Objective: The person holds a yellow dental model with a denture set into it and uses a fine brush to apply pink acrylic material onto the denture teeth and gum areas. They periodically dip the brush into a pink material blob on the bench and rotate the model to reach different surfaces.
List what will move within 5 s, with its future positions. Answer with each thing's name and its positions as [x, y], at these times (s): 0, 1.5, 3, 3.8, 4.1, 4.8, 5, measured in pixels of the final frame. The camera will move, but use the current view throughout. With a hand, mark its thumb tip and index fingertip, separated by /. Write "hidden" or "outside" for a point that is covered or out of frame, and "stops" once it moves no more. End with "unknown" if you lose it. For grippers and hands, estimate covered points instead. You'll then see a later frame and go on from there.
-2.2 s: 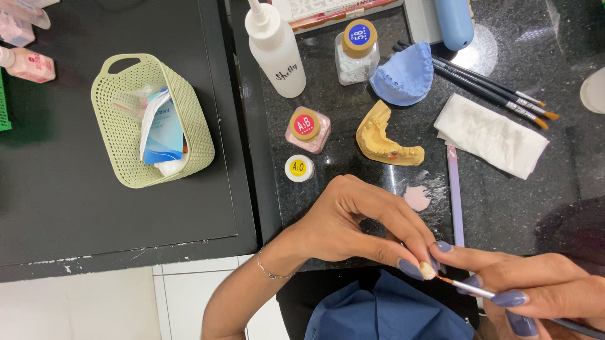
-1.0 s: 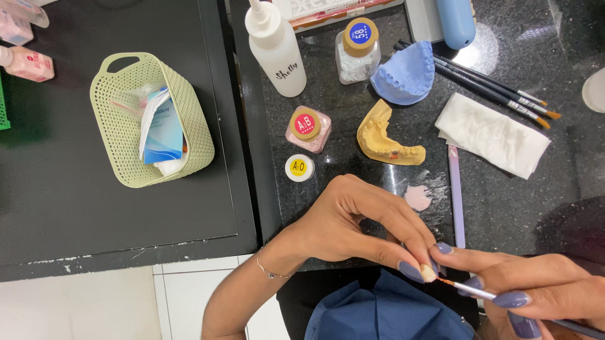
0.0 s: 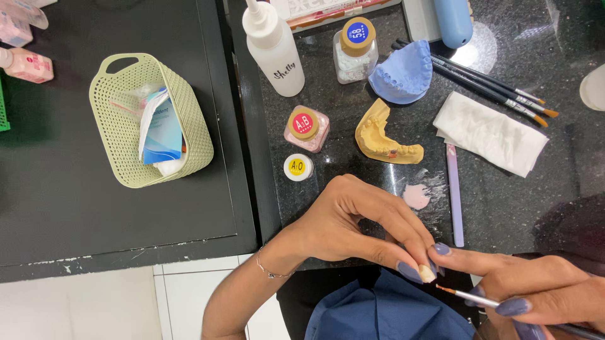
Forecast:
small cream-yellow dental tooth model: [426, 274] [416, 255] [418, 225] [416, 224] [417, 223] [419, 228] [420, 229]
fine black-handled brush: [534, 318] [517, 186] [531, 190] [503, 203] [523, 212] [524, 177] [524, 176]
left hand: [405, 269]/[407, 258] [398, 256]/[400, 243] [400, 228]/[403, 219] [398, 227]/[401, 217] [399, 226]/[401, 217] [401, 229]/[403, 220] [403, 231]/[405, 221]
right hand: [511, 322]/[509, 292] [480, 183]/[465, 194] [522, 163]/[507, 155] [482, 175]/[479, 157] [488, 190]/[485, 164] [489, 168]/[468, 181] [487, 168]/[468, 180]

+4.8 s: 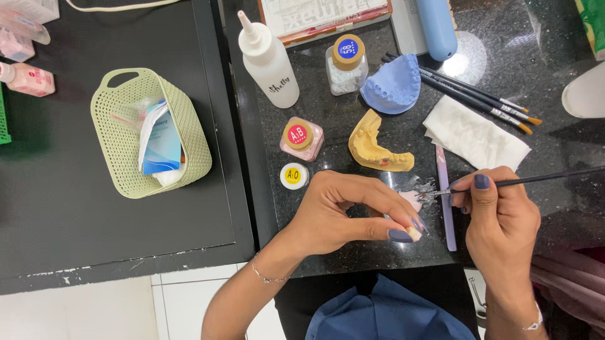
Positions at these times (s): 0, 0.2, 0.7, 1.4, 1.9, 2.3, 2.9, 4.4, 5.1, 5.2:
small cream-yellow dental tooth model: [414, 233] [415, 234] [411, 234] [418, 273] [418, 272] [419, 271] [418, 268] [417, 263] [416, 255] [416, 254]
fine black-handled brush: [515, 182] [515, 181] [522, 188] [523, 299] [523, 301] [527, 304] [524, 303] [509, 185] [523, 274] [522, 273]
left hand: [396, 235]/[398, 226] [398, 237]/[399, 227] [395, 237]/[398, 228] [400, 272]/[400, 260] [401, 271]/[401, 260] [401, 270]/[401, 259] [401, 268]/[401, 257] [400, 263]/[400, 253] [400, 255]/[400, 244] [399, 256]/[399, 243]
right hand: [481, 174]/[462, 187] [479, 174]/[462, 185] [507, 198]/[492, 208] [481, 288]/[510, 281] [486, 290]/[509, 278] [510, 297]/[515, 277] [499, 294]/[510, 277] [466, 182]/[456, 193] [488, 277]/[484, 269] [486, 275]/[483, 270]

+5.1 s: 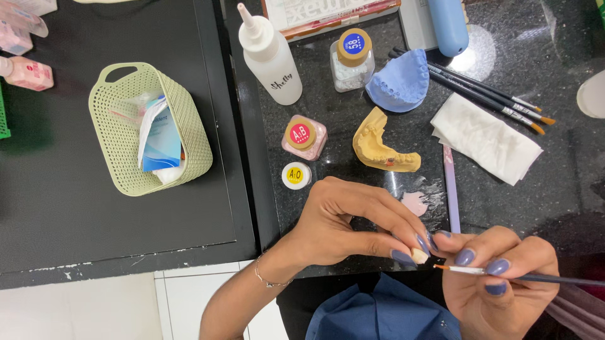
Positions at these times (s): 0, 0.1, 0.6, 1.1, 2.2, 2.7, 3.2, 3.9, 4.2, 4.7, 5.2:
fine black-handled brush: [529, 277] [528, 275] [524, 276] [526, 288] [524, 299] [523, 302] [524, 298] [521, 305] stops
right hand: [493, 279]/[488, 270] [490, 277]/[487, 271] [476, 272]/[484, 270] [493, 273]/[503, 272] [479, 276]/[502, 272] [477, 276]/[504, 275] [477, 271]/[509, 269] [467, 282]/[496, 281] [468, 282]/[495, 287] [469, 291]/[496, 292] [481, 291]/[509, 289]

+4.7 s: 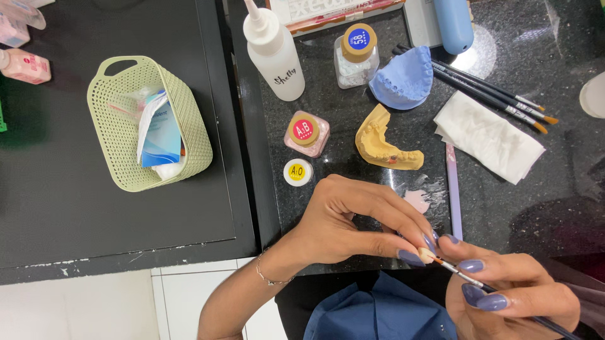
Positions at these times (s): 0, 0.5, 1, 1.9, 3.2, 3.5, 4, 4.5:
small cream-yellow dental tooth model: [426, 255] [427, 256] [426, 256] [422, 258] [422, 252] [420, 249] [423, 268] [423, 268]
fine black-handled brush: [520, 309] [523, 305] [524, 297] [517, 193] [520, 183] [537, 242] [530, 294] [527, 297]
left hand: [408, 254]/[409, 243] [409, 254]/[409, 244] [409, 257]/[409, 246] [405, 258]/[405, 248] [406, 250]/[404, 242] [404, 251]/[402, 241] [406, 267]/[406, 255] [406, 266]/[406, 256]
right hand: [468, 290]/[495, 291] [481, 290]/[508, 289] [491, 287]/[514, 284] [513, 186]/[485, 190] [497, 178]/[475, 194] [517, 245]/[509, 241] [488, 288]/[515, 280] [478, 284]/[509, 278]

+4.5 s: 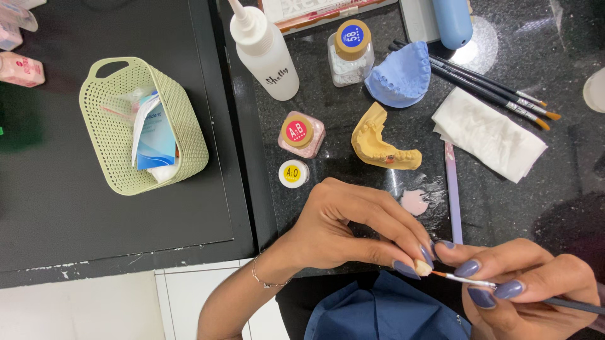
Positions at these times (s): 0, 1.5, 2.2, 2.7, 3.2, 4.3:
small cream-yellow dental tooth model: [423, 268] [425, 271] [425, 278] [425, 278] [427, 282] [425, 276]
fine black-handled brush: [529, 296] [518, 191] [535, 294] [533, 303] [531, 320] [527, 321]
right hand: [479, 282]/[510, 276] [492, 185]/[473, 199] [507, 292]/[518, 278] [480, 297]/[513, 292] [490, 318]/[500, 304] [493, 332]/[496, 313]

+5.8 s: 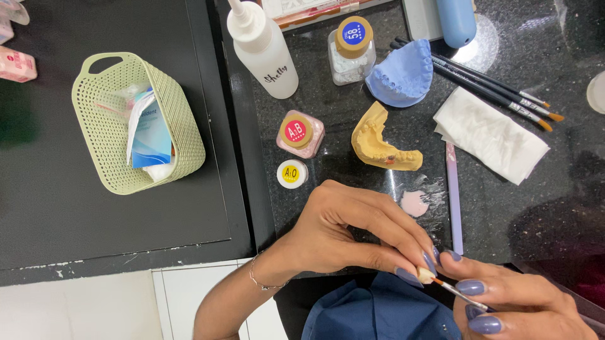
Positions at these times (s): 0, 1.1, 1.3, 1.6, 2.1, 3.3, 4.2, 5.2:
small cream-yellow dental tooth model: [425, 276] [425, 277] [425, 277] [425, 277] [427, 276] [422, 245] [420, 246] [426, 265]
fine black-handled brush: [520, 327] [518, 323] [517, 322] [517, 322] [527, 321] [510, 308] [513, 304] [538, 236]
left hand: [407, 273]/[408, 262] [407, 274]/[406, 261] [407, 274]/[406, 261] [407, 275]/[406, 262] [407, 273]/[409, 261] [405, 247]/[405, 237] [403, 246]/[405, 237] [407, 265]/[408, 256]
right hand: [496, 332]/[484, 314] [493, 325]/[498, 312] [486, 322]/[500, 306] [485, 323]/[502, 305] [517, 321]/[513, 302] [440, 277]/[486, 279] [458, 274]/[491, 262] [520, 232]/[500, 224]

